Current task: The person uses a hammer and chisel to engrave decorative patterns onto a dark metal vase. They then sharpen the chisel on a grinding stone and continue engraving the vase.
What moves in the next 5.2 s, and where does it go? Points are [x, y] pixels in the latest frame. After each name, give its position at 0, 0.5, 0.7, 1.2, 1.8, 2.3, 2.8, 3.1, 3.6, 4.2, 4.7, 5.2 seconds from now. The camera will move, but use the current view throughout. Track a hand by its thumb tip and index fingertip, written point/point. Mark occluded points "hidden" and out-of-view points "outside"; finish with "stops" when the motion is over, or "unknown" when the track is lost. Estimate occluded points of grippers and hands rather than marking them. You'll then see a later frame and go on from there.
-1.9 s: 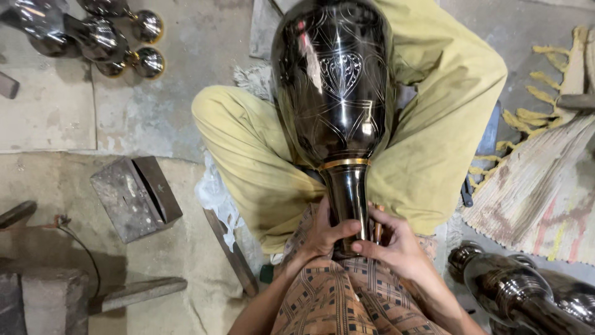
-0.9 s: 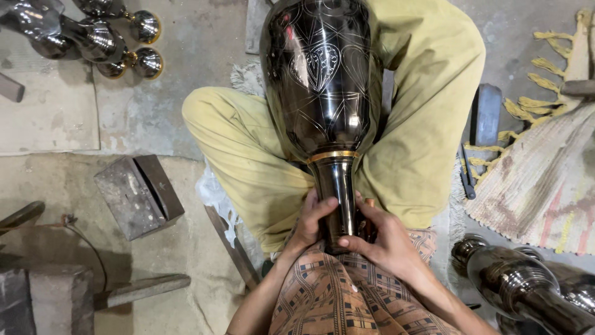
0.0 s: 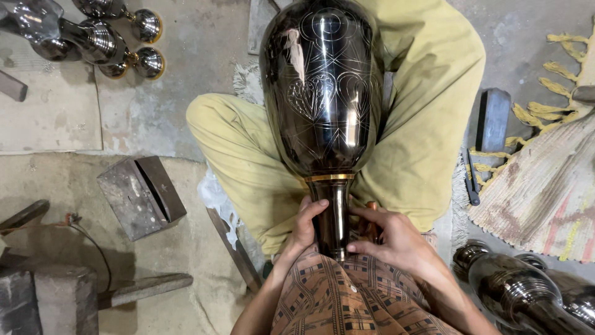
large dark engraved metal vase: [324, 110] [312, 106] [312, 107] [321, 109] [322, 112] [321, 114] [322, 113] [321, 111] stops
orange-handled engraving chisel: [372, 214] [393, 197] [417, 180] [388, 125] [390, 128] [389, 129] [385, 131] [385, 134] [381, 137] [378, 138] [374, 140] [370, 141]
left hand: [325, 202]/[342, 201] [334, 211]/[342, 199] [335, 218]/[356, 211] [336, 212]/[369, 218] [339, 209]/[372, 215] [336, 207]/[369, 212] [337, 207]/[369, 218] [338, 206]/[371, 218] [339, 204]/[370, 215] [337, 201]/[371, 214] stops
right hand: [348, 252]/[352, 207] [371, 217]/[367, 184] [394, 190]/[395, 162] [361, 129]/[378, 101] [356, 130]/[361, 116] [354, 128]/[359, 122] [350, 128]/[354, 125] [348, 129]/[354, 127] [344, 135]/[348, 133] [346, 134]/[351, 134] [342, 139]/[344, 140] [340, 144]/[341, 145]

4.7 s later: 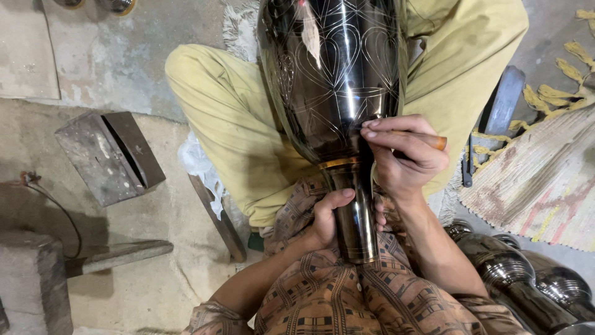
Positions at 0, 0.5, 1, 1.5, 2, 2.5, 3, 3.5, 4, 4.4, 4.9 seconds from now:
orange-handled engraving chisel: [405, 137] [399, 137] [399, 137] [399, 139] [398, 136] [398, 138] [426, 106] [386, 88] [384, 83] [387, 82] [389, 83]
left hand: [347, 190]/[379, 204] [347, 189]/[379, 203] [346, 187]/[378, 202] [346, 187]/[377, 198] [345, 186]/[377, 195] [346, 188]/[377, 196] [349, 195]/[369, 194] [337, 203]/[364, 199] [345, 203]/[368, 202] stops
right hand: [365, 130]/[369, 133] [361, 135]/[365, 139] [364, 133]/[368, 135] [360, 138]/[364, 141] [360, 144]/[363, 147] [372, 144]/[367, 149] [381, 120]/[389, 118] [354, 109]/[353, 100] [351, 104]/[348, 97] [358, 104]/[352, 103] [360, 107]/[355, 108]

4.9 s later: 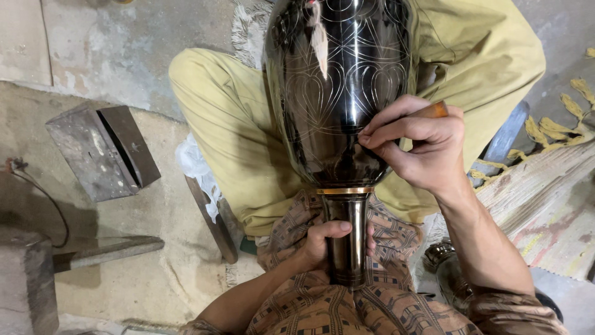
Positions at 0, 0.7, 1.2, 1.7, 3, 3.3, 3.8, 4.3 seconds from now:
large dark engraved metal vase: [340, 106] [340, 105] [340, 102] [340, 100] [334, 94] [336, 92] [354, 90] [352, 82]
orange-handled engraving chisel: [409, 119] [416, 123] [416, 122] [422, 128] [425, 144] [427, 145] [442, 119] [453, 119]
left hand: [347, 227]/[370, 230] [345, 225]/[370, 225] [344, 223]/[368, 224] [343, 220]/[369, 222] [340, 215]/[368, 210] [341, 211]/[370, 211] [354, 194]/[385, 209] [363, 196]/[395, 206]
right hand: [375, 138]/[371, 141] [378, 138]/[377, 141] [375, 136]/[376, 140] [378, 140]/[383, 145] [389, 153]/[387, 155] [388, 149]/[391, 153] [400, 123]/[403, 121] [406, 119]/[412, 120]

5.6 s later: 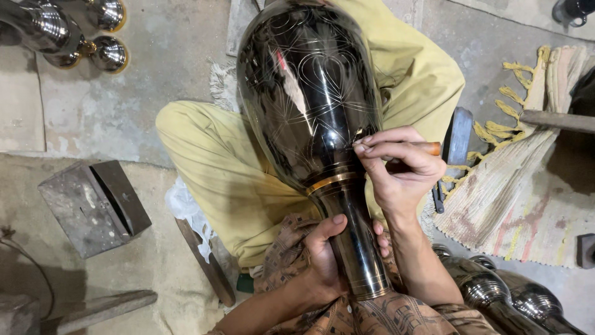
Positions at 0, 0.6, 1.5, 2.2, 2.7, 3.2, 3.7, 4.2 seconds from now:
large dark engraved metal vase: [313, 112] [316, 109] [315, 110] [309, 116] [309, 122] [308, 126] [303, 128] [305, 132]
orange-handled engraving chisel: [400, 147] [406, 156] [400, 162] [426, 142] [397, 146] [398, 137] [391, 132] [380, 134]
left hand: [339, 215]/[374, 220] [342, 213]/[379, 224] [341, 212]/[380, 221] [319, 227]/[353, 212] [319, 232]/[370, 232] [326, 239]/[357, 244] [313, 241]/[347, 218] [316, 239]/[350, 232]
right hand: [361, 149]/[367, 151] [364, 152]/[371, 156] [363, 156]/[366, 162] [400, 146]/[413, 146] [369, 153]/[377, 154] [373, 144]/[376, 143] [363, 143]/[370, 137] [349, 142]/[355, 138]

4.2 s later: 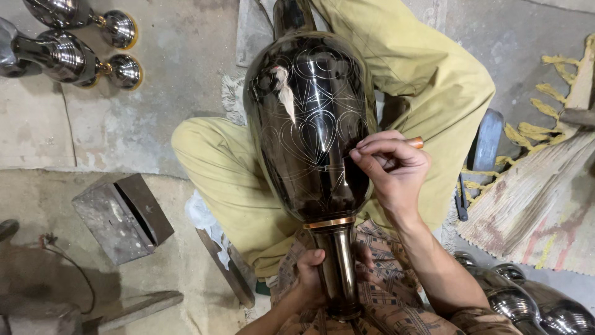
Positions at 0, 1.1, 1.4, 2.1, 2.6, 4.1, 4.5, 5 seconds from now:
orange-handled engraving chisel: [389, 148] [383, 147] [382, 148] [382, 151] [383, 155] [542, 150] [511, 156] [521, 147]
grey rectangular sharpening stone: [487, 140] [487, 140] [487, 140] [487, 140] [487, 140] [487, 140] [489, 138] [495, 128]
left hand: [323, 252]/[359, 243] [331, 255]/[364, 259] [330, 255]/[363, 263] [329, 253]/[362, 259] [329, 253]/[362, 260] [333, 253]/[353, 234] [326, 257]/[327, 227] [330, 251]/[290, 256]
right hand: [356, 155]/[362, 152] [348, 149]/[351, 148] [348, 153]/[351, 152] [348, 157]/[351, 159] [351, 159]/[353, 160] [514, 147]/[532, 137] [465, 155]/[498, 148] [474, 137]/[497, 134]

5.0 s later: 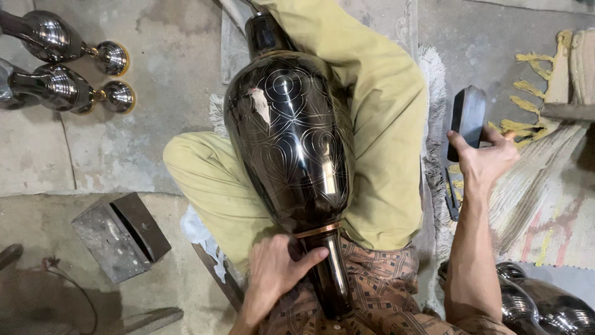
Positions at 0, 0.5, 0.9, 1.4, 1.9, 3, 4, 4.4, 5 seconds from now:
large dark engraved metal vase: [292, 151] [278, 138] stops
orange-handled engraving chisel: [502, 139] [465, 145] [376, 164] [417, 174] [377, 186] [383, 182] [373, 195] [363, 200] [363, 201]
grey rectangular sharpening stone: [468, 121] [410, 132] [308, 166] [305, 164] [303, 162] [307, 160] [307, 159] stops
left hand: [320, 251]/[282, 258] [315, 213]/[294, 212] [255, 150]/[348, 126] [253, 145]/[340, 131] [256, 145]/[338, 136] [258, 148]/[338, 141] [261, 147]/[341, 140] [262, 151]/[342, 143] [263, 154]/[344, 145]
right hand: [455, 132]/[479, 127] [405, 158]/[435, 129] [320, 197]/[342, 150] [408, 178]/[474, 118] [367, 188]/[384, 168] [373, 187]/[382, 170] [360, 204]/[360, 184] [350, 201]/[346, 186] [345, 197]/[346, 187]

